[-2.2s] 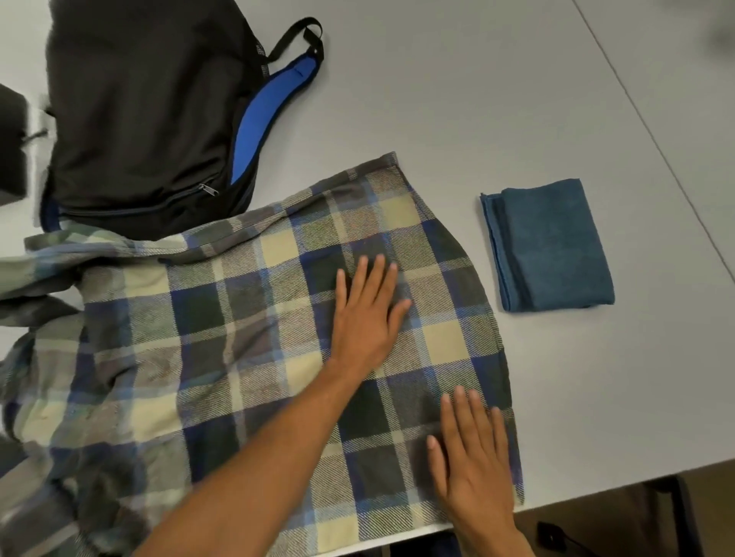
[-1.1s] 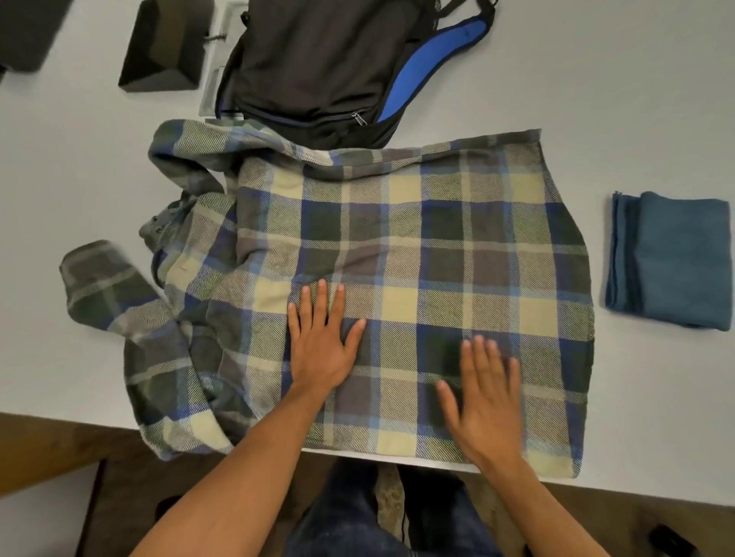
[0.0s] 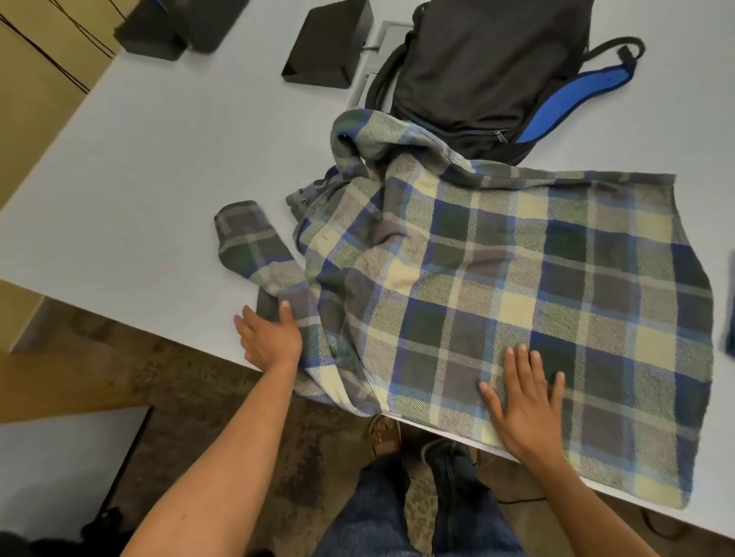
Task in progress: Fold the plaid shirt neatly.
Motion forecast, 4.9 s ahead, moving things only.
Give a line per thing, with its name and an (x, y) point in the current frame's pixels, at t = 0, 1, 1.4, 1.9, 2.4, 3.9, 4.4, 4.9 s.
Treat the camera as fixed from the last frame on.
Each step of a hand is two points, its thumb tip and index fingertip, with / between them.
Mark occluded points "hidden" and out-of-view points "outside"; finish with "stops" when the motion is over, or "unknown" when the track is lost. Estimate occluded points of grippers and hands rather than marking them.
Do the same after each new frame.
plaid flannel shirt: (477, 299) (479, 294) (478, 291) (477, 294) (484, 292) (495, 295) (487, 286) (484, 283)
left hand: (283, 304)/(246, 308) (444, 388)/(446, 386) (408, 390)/(394, 335) (342, 334)/(352, 316) (366, 294)/(348, 306) (396, 276)/(391, 266) (426, 303)/(431, 284) (436, 396)/(424, 388)
right hand: (486, 385)/(514, 351) (442, 293)/(429, 294) (510, 311)/(518, 293) (612, 351)/(647, 336) (644, 389)/(641, 385) (705, 338)/(734, 312) (638, 360)/(670, 317) (638, 431)/(684, 428)

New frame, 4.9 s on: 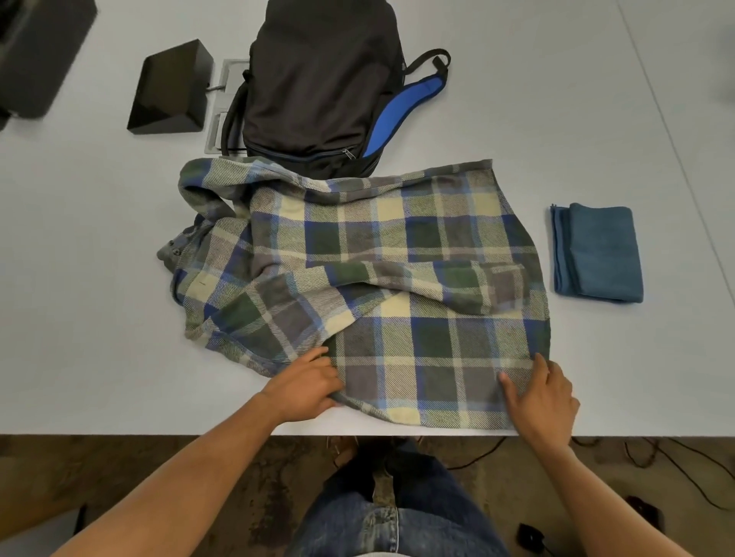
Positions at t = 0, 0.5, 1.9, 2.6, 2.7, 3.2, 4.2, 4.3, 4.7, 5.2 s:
plaid flannel shirt: (362, 287) (360, 284) (358, 261) (356, 260) (357, 259) (356, 258) stops
left hand: (338, 402)/(328, 398) (331, 383)/(325, 381) (319, 313)/(309, 286) (320, 325)/(317, 287) (329, 314)/(318, 286) (311, 264)/(306, 260) (350, 306)/(342, 292) (346, 298)/(336, 291) (343, 281)/(323, 275) (338, 293)/(323, 282)
right hand: (503, 376)/(535, 362) (520, 392)/(552, 380) (514, 305)/(517, 309) (500, 312)/(511, 303) (499, 298)/(520, 290) (508, 247)/(512, 242) (501, 303)/(508, 303) (504, 296)/(509, 299) (509, 275)/(521, 279) (504, 283)/(520, 286)

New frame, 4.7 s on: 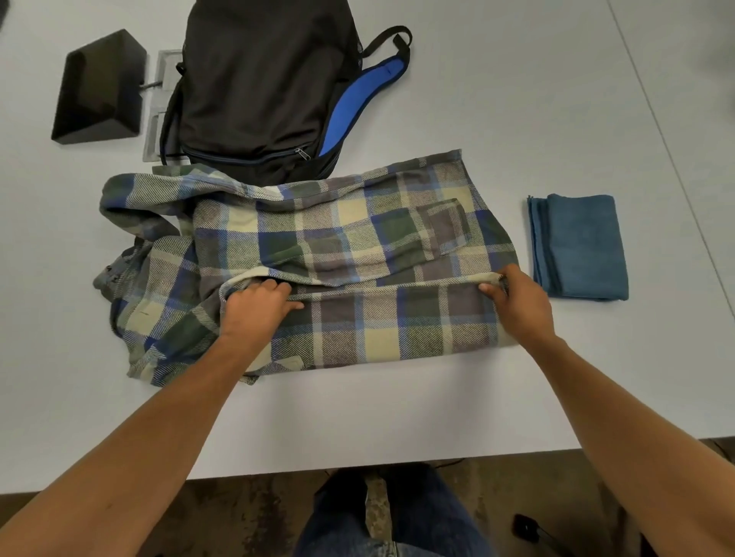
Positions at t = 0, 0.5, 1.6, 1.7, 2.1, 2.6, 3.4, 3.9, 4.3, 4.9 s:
plaid flannel shirt: (308, 266) (311, 268) (315, 272) (316, 272) (320, 274) (323, 272) (308, 276) (298, 285) (298, 284) (303, 281)
left hand: (301, 300)/(280, 294) (299, 311)/(281, 301) (374, 344)/(368, 309) (374, 344)/(369, 309) (373, 344)/(369, 310) (363, 350)/(356, 315) (198, 349)/(169, 324) (125, 347)/(116, 343) (133, 342)/(117, 343) (215, 371)/(201, 376)
right hand: (484, 281)/(496, 284) (479, 288)/(497, 289) (427, 331)/(439, 295) (442, 330)/(458, 294) (451, 315)/(470, 285) (440, 228)/(476, 218) (444, 197)/(447, 178) (498, 185)/(508, 165) (488, 180)/(493, 156) (477, 151)/(469, 142)

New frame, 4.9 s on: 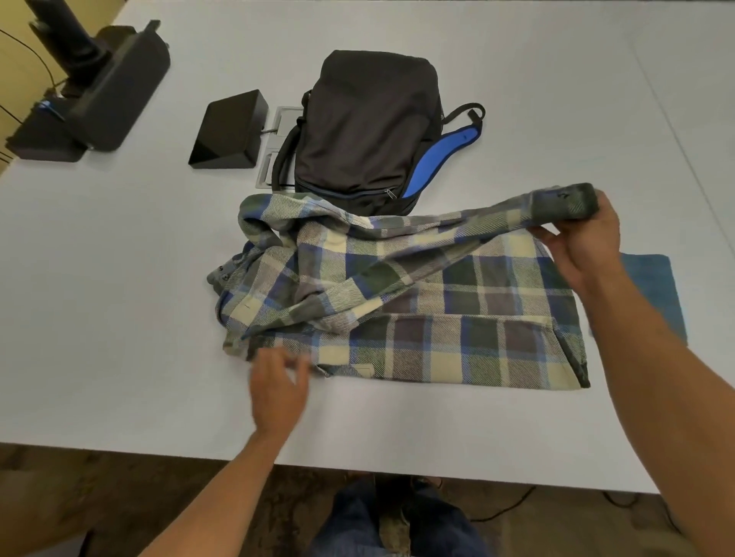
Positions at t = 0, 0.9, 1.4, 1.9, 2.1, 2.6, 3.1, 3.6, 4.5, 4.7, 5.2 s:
left hand: (315, 360)/(302, 363) (343, 361)/(329, 351) (345, 372)/(325, 353) (343, 417)/(337, 396) (341, 399)/(338, 376) (285, 386)/(313, 347) (307, 380)/(310, 351) (259, 394)/(255, 363) (241, 396)/(243, 374) (233, 388)/(235, 368) (358, 356)/(360, 329)
right hand: (567, 201)/(561, 194) (617, 262)/(597, 262) (600, 328)/(588, 319) (568, 345)/(577, 337) (572, 350)/(587, 336) (579, 362)/(595, 345) (555, 348)/(574, 330) (374, 299)/(377, 290) (346, 290)/(354, 299) (349, 292)/(359, 287) (390, 346)/(405, 315)

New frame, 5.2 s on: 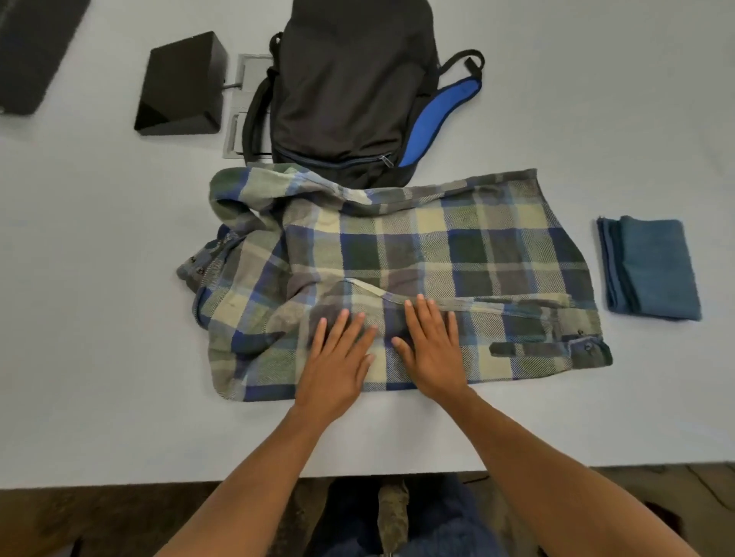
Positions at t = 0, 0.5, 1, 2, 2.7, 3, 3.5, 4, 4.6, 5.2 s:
plaid flannel shirt: (393, 281) (386, 285) (394, 282) (422, 292) (406, 285) (394, 277) (382, 279) (380, 282) (390, 288) (385, 283)
left hand: (369, 354)/(366, 323) (375, 352)/(366, 314) (375, 350)/(367, 314) (339, 369)/(321, 343) (222, 326)/(179, 321) (222, 316)/(199, 313) (185, 316)/(160, 315) (179, 324)/(140, 324) (199, 369)/(168, 347) (316, 349)/(314, 327)
right hand: (401, 338)/(414, 302) (491, 333)/(509, 299) (533, 330)/(553, 298) (501, 325)/(510, 292) (326, 277)/(337, 267) (288, 269)/(311, 277) (288, 253)/(294, 251) (331, 299)/(342, 263) (396, 342)/(406, 305) (474, 342)/(490, 310)

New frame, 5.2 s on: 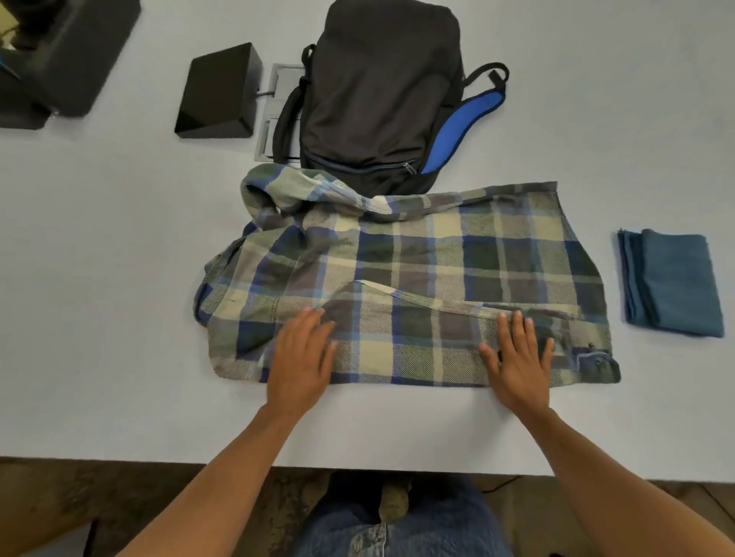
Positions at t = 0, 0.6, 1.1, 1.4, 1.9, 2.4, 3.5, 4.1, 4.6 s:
plaid flannel shirt: (404, 285) (404, 284) (406, 280) (405, 280) (408, 316) (409, 331) (405, 327) (396, 325) (404, 328)
left hand: (336, 344)/(334, 323) (388, 374)/(374, 323) (333, 385)/(365, 339) (332, 376)/(360, 333) (315, 431)/(358, 380) (360, 442)/(366, 391) (426, 351)/(411, 317) (426, 351)/(408, 315) (391, 253)/(364, 231)
right hand: (489, 346)/(507, 316) (527, 370)/(545, 327) (551, 376)/(551, 338) (576, 385)/(555, 341) (593, 420)/(565, 380) (580, 449)/(563, 397) (529, 327)/(538, 300) (548, 249)/(566, 216) (554, 229)/(564, 215)

